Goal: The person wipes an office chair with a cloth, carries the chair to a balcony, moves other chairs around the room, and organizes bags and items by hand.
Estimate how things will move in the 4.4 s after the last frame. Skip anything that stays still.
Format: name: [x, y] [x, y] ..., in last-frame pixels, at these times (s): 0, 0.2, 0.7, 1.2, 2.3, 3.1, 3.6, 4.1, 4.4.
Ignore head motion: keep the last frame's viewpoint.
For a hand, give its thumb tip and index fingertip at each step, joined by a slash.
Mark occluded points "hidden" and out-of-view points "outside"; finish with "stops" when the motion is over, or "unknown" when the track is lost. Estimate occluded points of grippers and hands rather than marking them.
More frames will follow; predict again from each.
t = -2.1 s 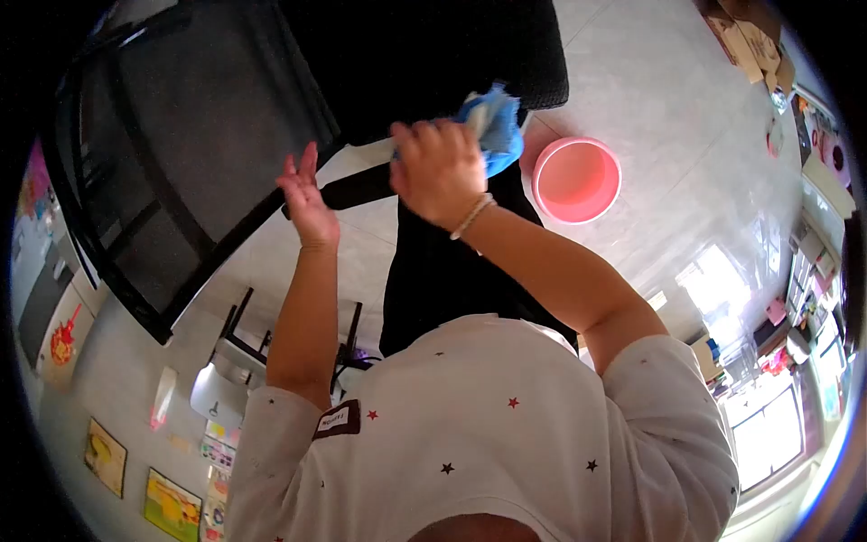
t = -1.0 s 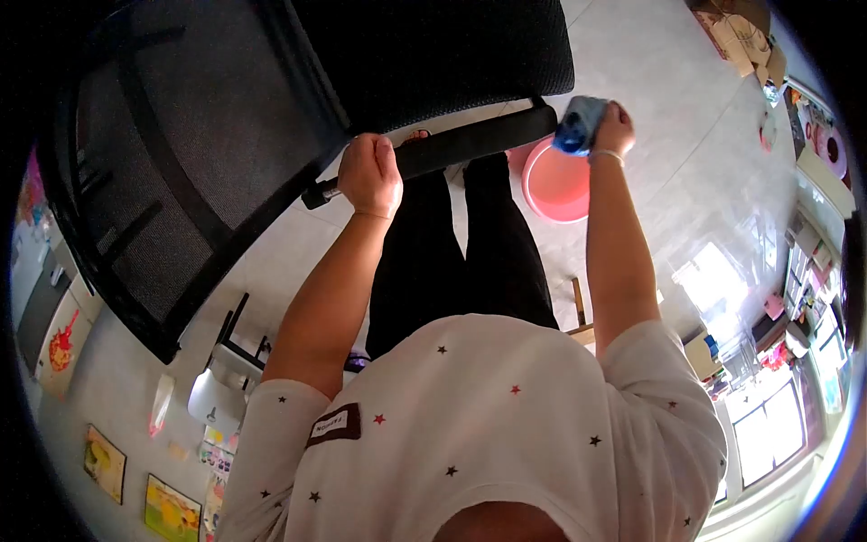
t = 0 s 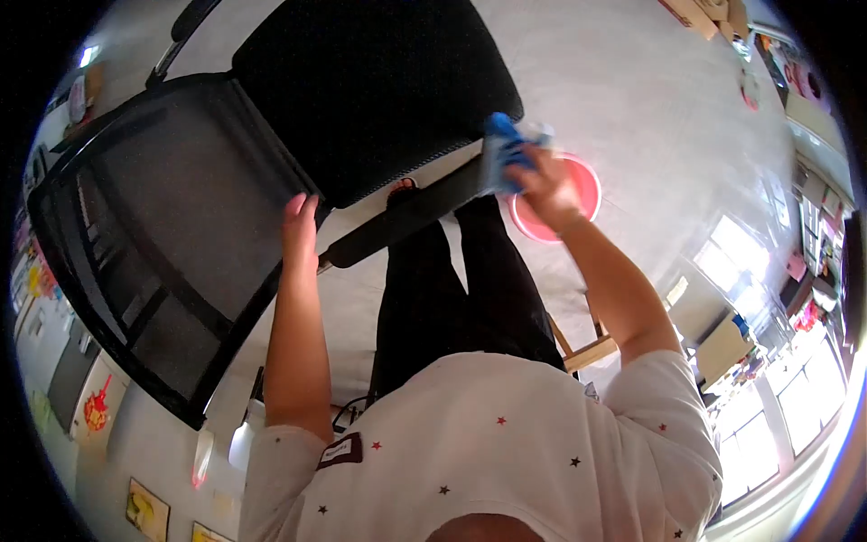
blue cleaning cloth: [508, 153] [597, 151] [475, 15] [476, 36] outside [316, 67] [478, 95] [626, 212] [543, 112]
black mesh office chair: [298, 142] [298, 142] [304, 112] [297, 114] [241, 124] [264, 136] [253, 129] [263, 133] [265, 130]
left hand: [311, 194]/[305, 193] [314, 130]/[305, 143] [336, 87]/[309, 102] [338, 91]/[308, 105] [322, 129]/[311, 117] [340, 222]/[338, 222] [338, 225]/[339, 229] [342, 228]/[342, 236] [341, 216]/[346, 231]
right hand: [522, 183]/[509, 170] [600, 151]/[610, 133] [477, 9]/outside [490, 68]/[492, 41] [333, 17]/[323, 9] [329, 100]/[319, 91] [511, 118]/[494, 127] [654, 219]/[643, 203] [575, 127]/[578, 69]

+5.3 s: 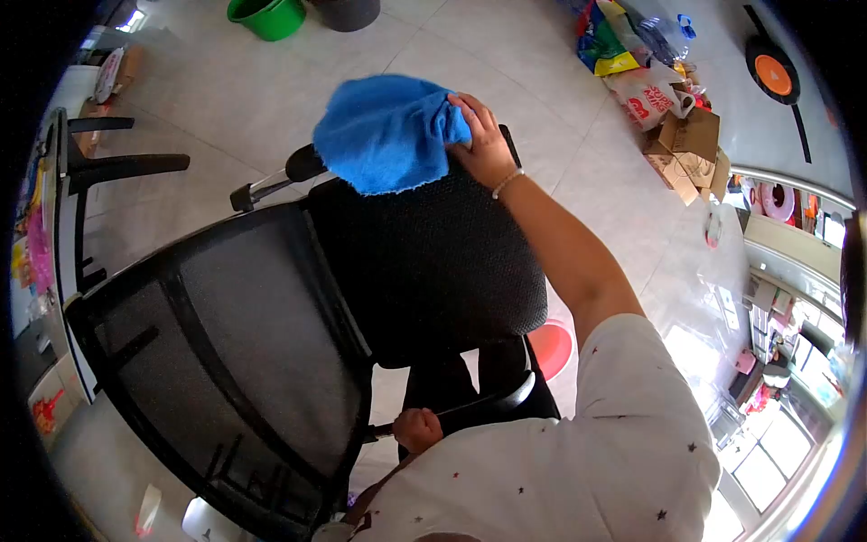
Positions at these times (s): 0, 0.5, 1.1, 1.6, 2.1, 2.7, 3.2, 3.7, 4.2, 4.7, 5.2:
blue cleaning cloth: [386, 133] [372, 141] [541, 123] [524, 116] [541, 215] [557, 364] [569, 408] hidden hidden hidden hidden
black mesh office chair: [359, 285] [366, 291] [363, 278] [359, 282] [371, 287] [391, 302] [369, 335] [342, 369] [193, 436] [151, 308] [149, 209]
left hand: [425, 411]/[425, 423] [421, 407]/[421, 414] [422, 405]/[419, 411] [422, 405]/[420, 409] [418, 413]/[414, 416] [420, 416]/[416, 415] [425, 417]/[413, 408] outside [118, 486]/[100, 465] [154, 372]/[167, 369] [125, 302]/[142, 306]
right hand: [441, 145]/[443, 100] [315, 169]/[314, 142] [510, 128]/[521, 109] [536, 91]/[541, 90] [529, 215]/[531, 225] [571, 368]/[566, 375] [590, 403]/[605, 383] [455, 433]/[462, 412] [301, 440]/[349, 423] [146, 404]/[143, 385] [264, 118]/[281, 96]

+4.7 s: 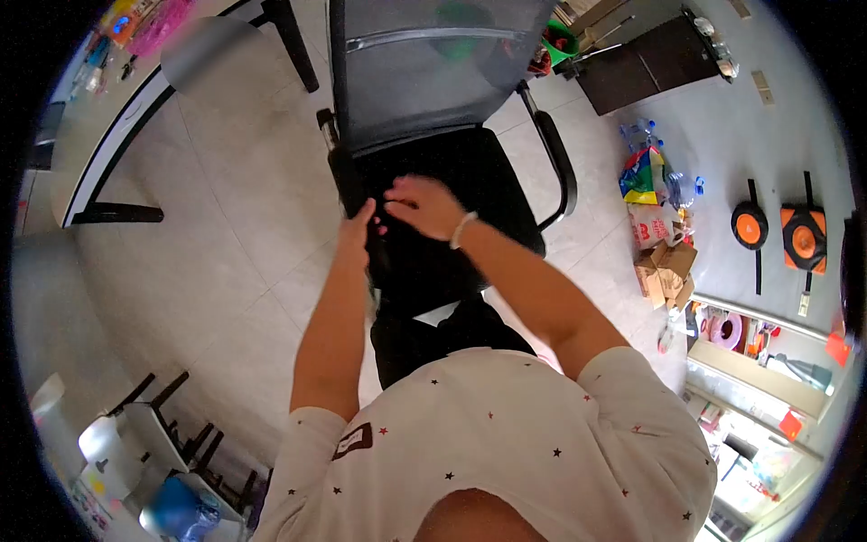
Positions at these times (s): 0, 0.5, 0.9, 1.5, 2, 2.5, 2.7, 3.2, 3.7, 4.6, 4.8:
black mesh office chair: [427, 156] [450, 101] outside hidden hidden hidden hidden hidden hidden hidden hidden
left hand: [374, 199]/[375, 209] [385, 129]/[375, 147] [360, 37]/[353, 56] unknown
right hand: [392, 210]/[392, 195] [555, 136]/[560, 132] [595, 48]/[596, 40] outside unknown

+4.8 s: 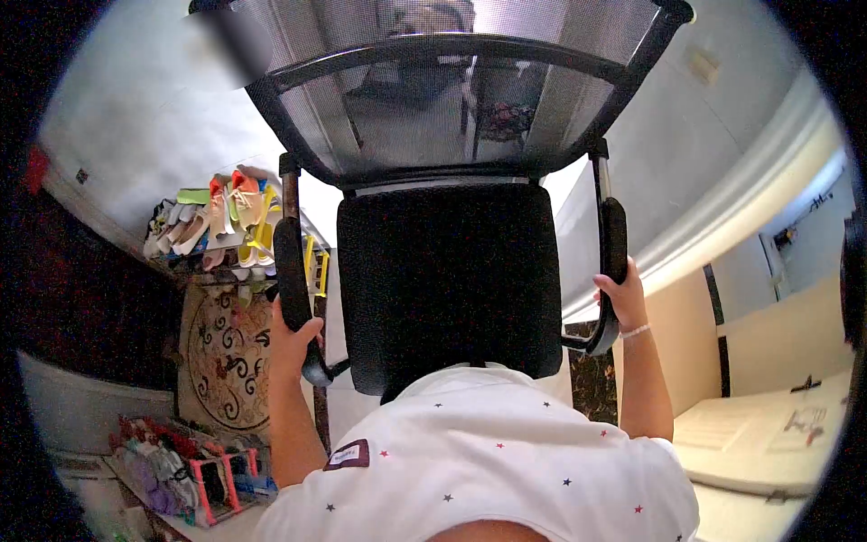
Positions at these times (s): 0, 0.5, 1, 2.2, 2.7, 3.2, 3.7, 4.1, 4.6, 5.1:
black mesh office chair: [444, 203] [468, 145] [469, 98] [456, 72] [470, 74] [472, 80] [464, 77] [463, 75] [459, 72] [448, 68]
left hand: [318, 320]/[290, 290] [388, 207]/[360, 190] [408, 128]/[382, 116] [389, 97]/[370, 94] [396, 104]/[375, 99] [407, 105]/[388, 99] [409, 97]/[391, 92] [402, 96]/[379, 91] [394, 105]/[375, 102] [389, 107]/[373, 109]
right hand: [595, 278]/[609, 263] [586, 194]/[589, 186] [561, 141]/[563, 137] [536, 97]/[542, 97] [537, 94]/[544, 96] [540, 105]/[546, 104] [540, 105]/[544, 105] [537, 105]/[542, 107] [521, 92]/[531, 93] [505, 78]/[513, 77]

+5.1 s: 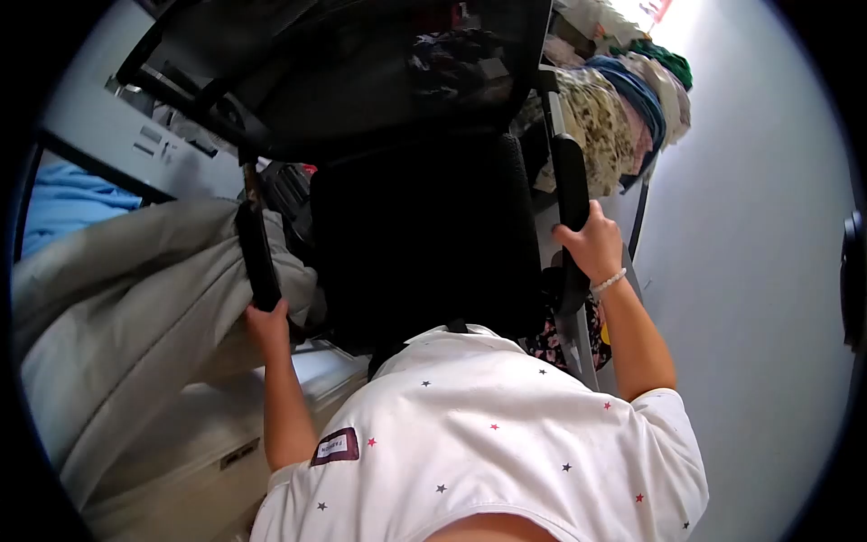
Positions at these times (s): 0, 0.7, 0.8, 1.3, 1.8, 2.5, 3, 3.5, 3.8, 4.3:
black mesh office chair: [413, 169] [388, 164] [387, 161] [370, 139] [373, 112] [395, 126] [391, 128] [391, 131] [403, 107] [399, 110]
gray plastic chair: [589, 325] [589, 325] [589, 325] [589, 325] [589, 325] [589, 325] [589, 325] [573, 285] [565, 274] [546, 282]
left hand: [283, 299]/[260, 296] [320, 275]/[288, 260] [337, 249]/[310, 223] [282, 167]/[268, 160] [293, 148]/[284, 149] [329, 150]/[308, 140] [327, 184]/[318, 158] [324, 179]/[321, 167] [340, 183]/[340, 178] [341, 185]/[343, 179]
right hand: [560, 226]/[587, 214] [529, 173]/[547, 164] [526, 168]/[543, 159] [504, 132]/[524, 126] [460, 94]/[477, 91] [471, 121]/[474, 125] [554, 229]/[555, 232] [553, 336]/[557, 317] [522, 320]/[535, 301] [522, 345]/[527, 326]

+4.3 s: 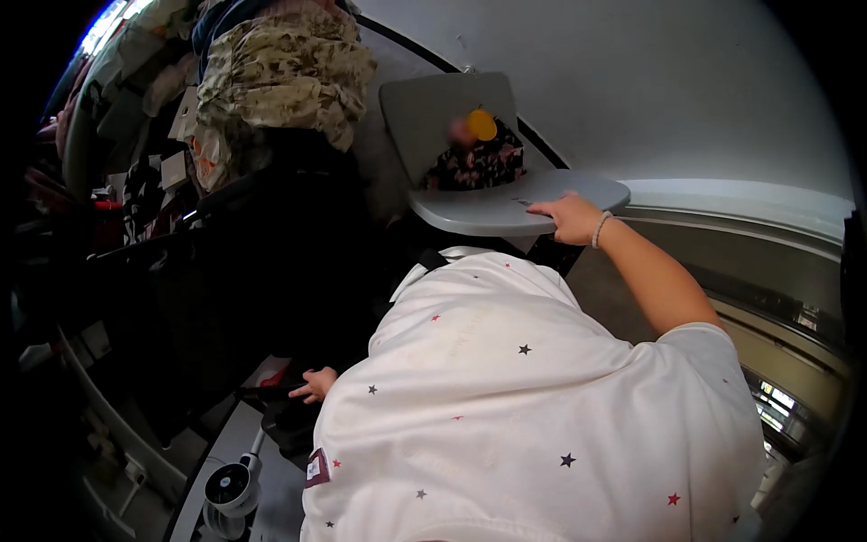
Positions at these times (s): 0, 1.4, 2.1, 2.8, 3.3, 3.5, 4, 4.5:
black mesh office chair: [230, 298] [264, 293] [275, 308] [259, 298] [251, 308] stops
gray plastic chair: [488, 176] [561, 162] [504, 75] stops
left hand: [322, 374]/[313, 371] [349, 359]/[338, 358] [374, 359]/[359, 363] [351, 333]/[337, 351] outside/[223, 0] [258, 7]/[233, 15] [258, 18]/[239, 23] outside/[255, 0]
right hand: [559, 228]/[537, 214] [672, 167]/[666, 165] [597, 130]/[584, 124] [486, 69]/[475, 70] outside outside unknown

